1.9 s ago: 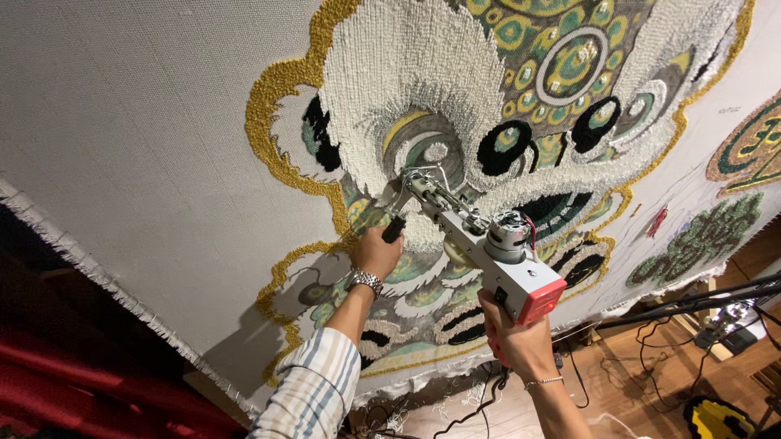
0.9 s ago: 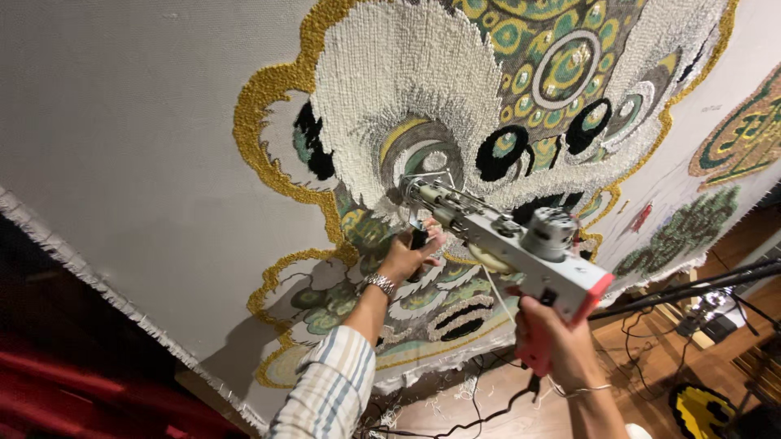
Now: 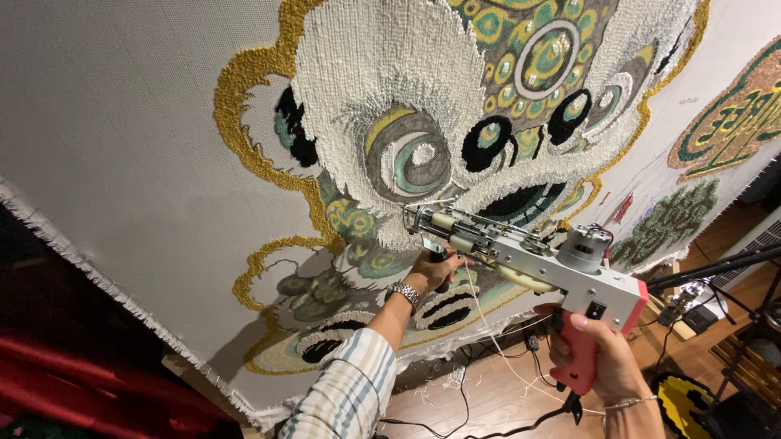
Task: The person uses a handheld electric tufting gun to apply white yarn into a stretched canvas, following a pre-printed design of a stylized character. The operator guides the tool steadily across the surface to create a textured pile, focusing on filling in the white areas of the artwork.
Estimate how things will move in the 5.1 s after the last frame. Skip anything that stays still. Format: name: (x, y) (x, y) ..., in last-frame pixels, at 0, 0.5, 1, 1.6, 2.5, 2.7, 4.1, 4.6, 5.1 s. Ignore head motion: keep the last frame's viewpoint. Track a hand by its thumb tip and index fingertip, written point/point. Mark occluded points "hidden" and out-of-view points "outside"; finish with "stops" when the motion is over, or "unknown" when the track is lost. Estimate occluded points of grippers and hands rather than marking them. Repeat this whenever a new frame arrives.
grey and red tufting gun: (549, 268) (546, 266) (544, 264) (541, 256) (482, 322) (475, 323) (531, 292) stops
strand of white yarn: (482, 315) (479, 323) (472, 325) (486, 295) (617, 270) (621, 253) hidden hidden hidden
left hand: (466, 256)/(465, 257) (462, 256)/(461, 253) (460, 264)/(464, 266) (462, 246)/(463, 248) (440, 275)/(443, 273) (433, 284)/(434, 288) (451, 285)/(453, 288) (451, 292)/(452, 296) (450, 293)/(441, 278)
right hand: (578, 317)/(550, 309) (579, 306)/(538, 306) (581, 305)/(545, 304) (497, 328)/(498, 315) (770, 150)/(743, 145) (745, 163)/(737, 155) (555, 326)/(553, 336) (556, 338)/(548, 345) (550, 340)/(541, 347)

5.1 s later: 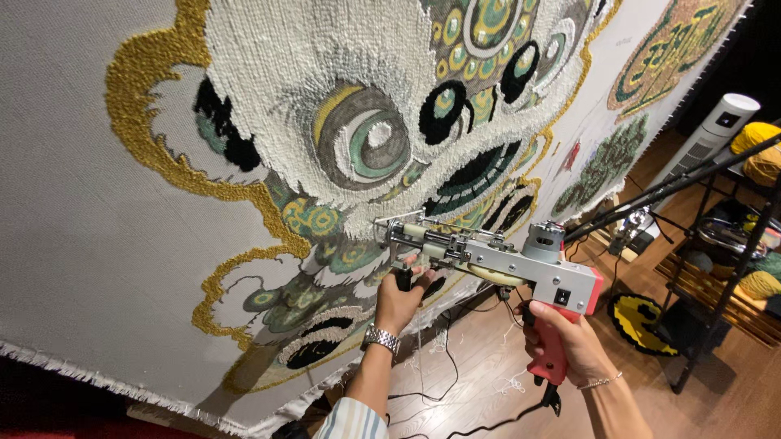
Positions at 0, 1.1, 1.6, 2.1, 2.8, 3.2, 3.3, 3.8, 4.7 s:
grey and red tufting gun: (510, 265) (507, 241) (491, 233) (470, 233) (463, 229) (463, 226) (465, 227) (471, 231) (534, 237)
strand of white yarn: hidden (424, 294) (424, 292) (419, 284) (430, 269) (435, 272) (415, 280) (402, 291) (434, 302)
left hand: (429, 275)/(416, 260) (408, 255)/(392, 262) (396, 247)/(379, 254) (361, 237)/(352, 236) (353, 236)/(344, 235) (354, 232)/(343, 230) (355, 232)/(342, 229) (371, 229)/(361, 230) (438, 237)/(436, 238)
right hand: (535, 305)/(527, 312) (526, 285)/(520, 286) (504, 277)/(505, 280) (475, 284)/(480, 285) (469, 284)/(472, 288) (469, 282)/(472, 287) (469, 282)/(474, 289) (479, 283)/(483, 286) (559, 283)/(531, 278)

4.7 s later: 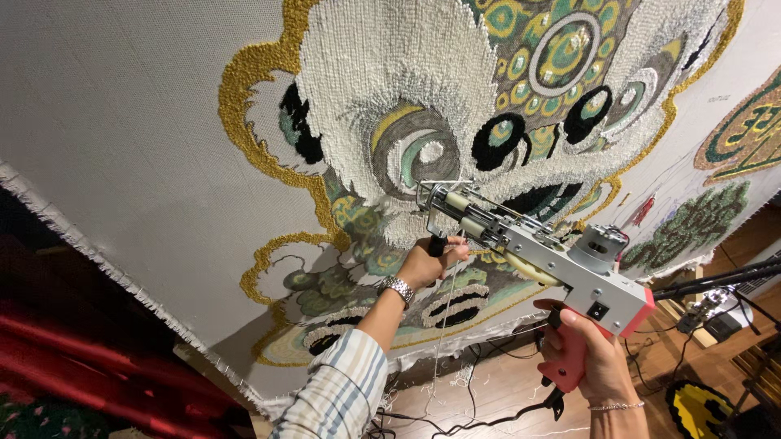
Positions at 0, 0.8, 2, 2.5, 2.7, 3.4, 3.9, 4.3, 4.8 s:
grey and red tufting gun: (555, 266) (537, 259) (484, 245) (489, 245) (494, 249) (558, 266) (544, 265) (536, 259) (518, 248)
strand of white yarn: (447, 305) (431, 302) (430, 273) (431, 282) (431, 282) (445, 303) (439, 308) (434, 302) (431, 295)
left hand: (464, 248)/(464, 249) (449, 259)/(448, 264) (418, 220)/(411, 235) (419, 218)/(416, 226) (428, 223)/(425, 220) (464, 248)/(462, 250) (457, 257)/(455, 261) (449, 256)/(451, 260) (443, 241)/(439, 250)
right hand: (567, 312)/(544, 304) (546, 305)/(528, 302) (476, 291)/(481, 301) (479, 293)/(485, 309) (483, 296)/(489, 300) (565, 316)/(546, 307) (552, 311)/(529, 309) (544, 303)/(526, 302) (517, 289)/(508, 288)

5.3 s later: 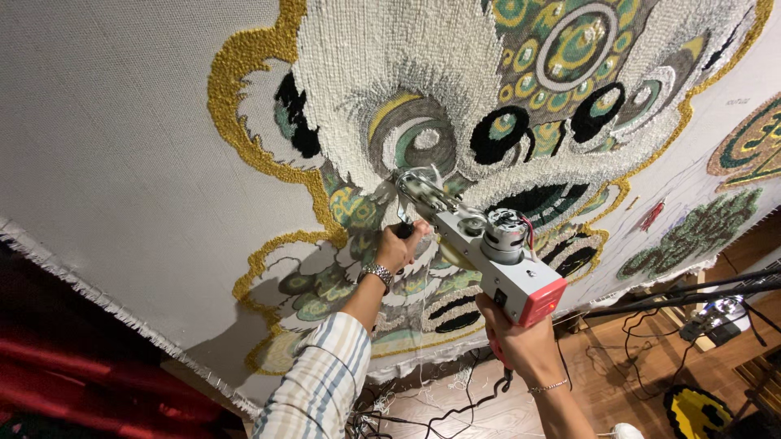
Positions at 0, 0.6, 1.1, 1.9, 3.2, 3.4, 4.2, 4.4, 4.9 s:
grey and red tufting gun: (488, 249) (489, 250) (499, 253) (552, 275) (505, 252) (500, 251) (497, 252) (500, 252) (536, 256)
strand of white yarn: (415, 299) (426, 295) (439, 285) (448, 314) (428, 296) (427, 296) (433, 292) (471, 274) (444, 303)
left hand: (425, 226)/(421, 239) (424, 222)/(414, 232) (435, 229)/(429, 227) (462, 257)/(462, 258) (439, 237)/(435, 244) (433, 231)/(428, 240) (431, 228)/(420, 242) (432, 228)/(424, 238) (453, 240)/(454, 238)
right hand: (482, 299)/(488, 307) (481, 298)/(488, 316) (493, 303)/(497, 305) (564, 328)/(539, 321) (500, 301)/(496, 300) (491, 298)/(493, 304) (488, 299)/(490, 304) (492, 298)/(492, 302) (545, 308)/(525, 300)

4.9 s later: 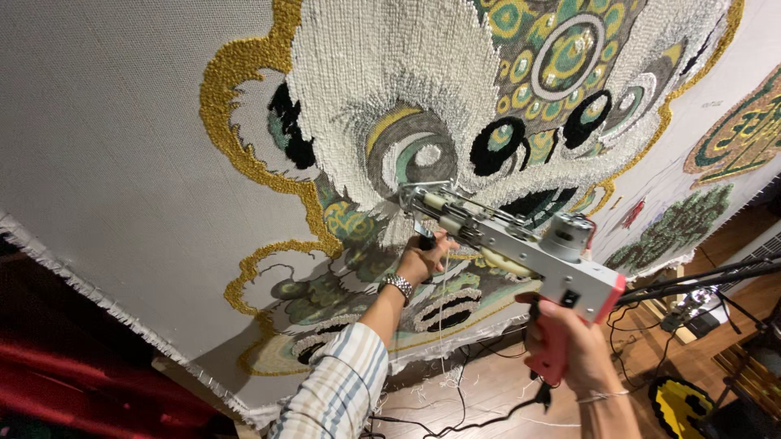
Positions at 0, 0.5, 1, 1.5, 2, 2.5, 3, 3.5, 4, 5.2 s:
grey and red tufting gun: (533, 256) (576, 272) (583, 280) (553, 274) (539, 266) (526, 258) (510, 254) (497, 253) (499, 252) (546, 267)
strand of white yarn: (443, 305) (467, 312) (466, 316) (455, 315) (444, 311) (439, 306) (435, 299) (455, 281) (440, 278) (465, 306)
left hand: (450, 242)/(450, 239) (476, 258)/(478, 258) (479, 267)/(476, 270) (460, 265)/(461, 265) (452, 263)/(448, 267) (445, 258)/(442, 262) (437, 248)/(431, 255) (425, 232)/(419, 243) (428, 230)/(418, 243) (460, 249)/(460, 251)
right hand: (545, 308)/(525, 300) (597, 322)/(580, 323) (602, 332)/(575, 329) (573, 327)/(545, 320) (559, 317)/(533, 311) (537, 307)/(517, 305) (510, 304)/(503, 304) (494, 304)/(493, 307) (495, 305)/(493, 307) (563, 321)/(544, 309)

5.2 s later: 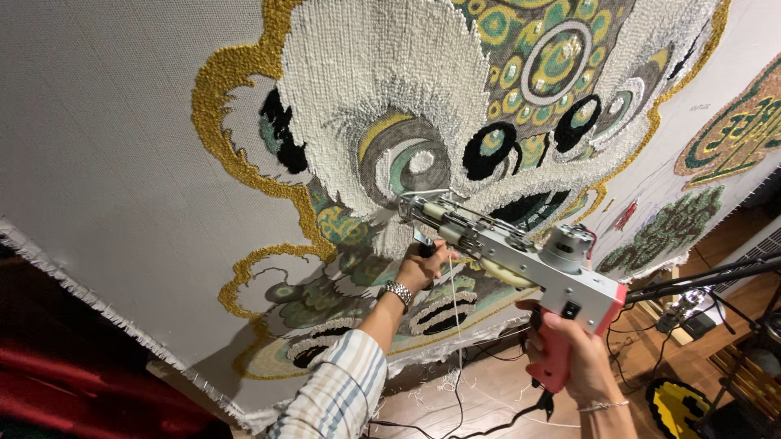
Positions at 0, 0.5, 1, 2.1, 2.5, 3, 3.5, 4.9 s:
grey and red tufting gun: (535, 266) (547, 275) (549, 281) (583, 274) (602, 270) (574, 267) (570, 267) (567, 277)
strand of white yarn: (455, 305) (456, 308) (466, 315) (487, 320) (505, 316) (496, 304) (483, 304) (473, 315)
left hand: (451, 250)/(451, 251) (454, 254)/(458, 250) (461, 265)/(453, 248) (482, 285)/(478, 286) (507, 267)/(482, 286) (452, 248)/(460, 254) (454, 242)/(459, 249) (458, 259)/(446, 273)
right hand: (549, 318)/(531, 306) (569, 328)/(534, 317) (575, 335)/(549, 323) (627, 324)/(589, 308) (621, 321)/(602, 310) (641, 316)/(630, 279) (637, 315)/(617, 262) (572, 339)/(560, 331)

